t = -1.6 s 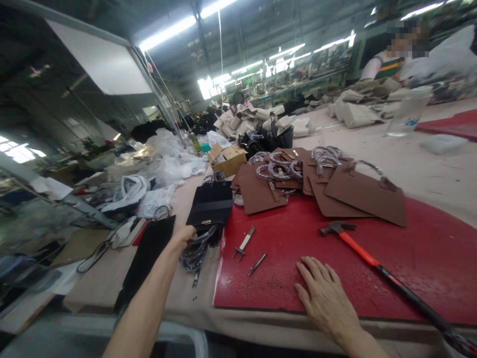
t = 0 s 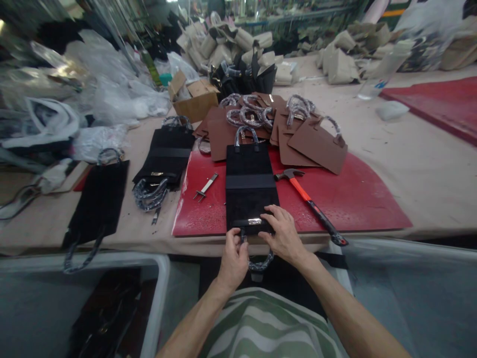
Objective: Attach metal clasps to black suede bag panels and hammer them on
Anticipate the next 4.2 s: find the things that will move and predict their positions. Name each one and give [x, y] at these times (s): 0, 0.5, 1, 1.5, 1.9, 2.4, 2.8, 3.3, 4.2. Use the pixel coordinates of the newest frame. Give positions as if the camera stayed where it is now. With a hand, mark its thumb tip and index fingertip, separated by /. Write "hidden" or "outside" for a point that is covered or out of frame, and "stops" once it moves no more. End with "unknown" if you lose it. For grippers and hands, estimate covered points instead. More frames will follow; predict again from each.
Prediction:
two-pronged metal tool: [207, 187] [207, 187] [207, 187] [207, 187] [207, 187] [211, 180] [176, 196] [168, 206] [170, 204]
left hand: [246, 241]/[242, 231] [230, 221]/[233, 219] [227, 200]/[228, 198] [232, 196]/[230, 198] [239, 197]/[239, 198] [208, 191]/[208, 189] [172, 205]/[175, 207] [158, 213]/[154, 215] [172, 213]/[169, 216]
right hand: [262, 231]/[261, 217] [265, 230]/[263, 214] [265, 228]/[264, 213] [266, 226]/[266, 212] [274, 224]/[273, 212] [265, 225]/[265, 215] [263, 225]/[264, 214] [263, 224]/[264, 214] [248, 227]/[246, 216]

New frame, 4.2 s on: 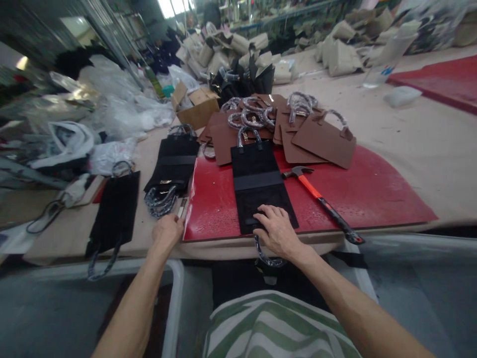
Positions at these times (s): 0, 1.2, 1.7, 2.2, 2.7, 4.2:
two-pronged metal tool: [181, 210] [181, 208] [188, 218] [224, 212] [224, 213] [215, 209]
left hand: [183, 218]/[180, 222] [185, 217]/[180, 219] [198, 220]/[195, 219] [237, 214]/[235, 211] [235, 215]/[234, 213] [225, 209]/[223, 207]
right hand: [258, 229]/[255, 218] [257, 226]/[254, 217] [264, 229]/[257, 220] [264, 233]/[261, 220] [290, 232]/[296, 240] [275, 231]/[277, 219]

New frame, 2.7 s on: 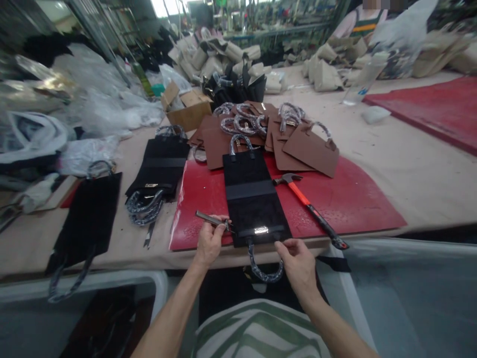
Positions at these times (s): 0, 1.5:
two-pronged metal tool: [213, 220] [204, 215]
left hand: [225, 222]/[224, 219] [215, 215]/[213, 213]
right hand: [280, 240]/[285, 247] [265, 239]/[268, 227]

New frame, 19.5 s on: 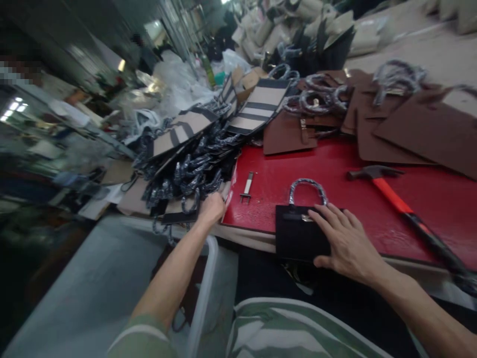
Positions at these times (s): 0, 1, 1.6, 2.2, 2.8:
black suede bag panel with handles and clasp: [302, 233] [303, 233] [297, 234] [304, 238] [312, 236]
dark metal punch rod: hidden hidden [228, 209] [269, 208] [267, 209]
left hand: [222, 202]/[222, 203] [217, 205]/[210, 210] [236, 210]/[235, 210] [276, 215]/[275, 210] [275, 215]/[273, 211]
right hand: [316, 250]/[308, 212] [316, 251]/[308, 212] [315, 258]/[308, 214] [311, 255]/[311, 221] [289, 242]/[296, 210]

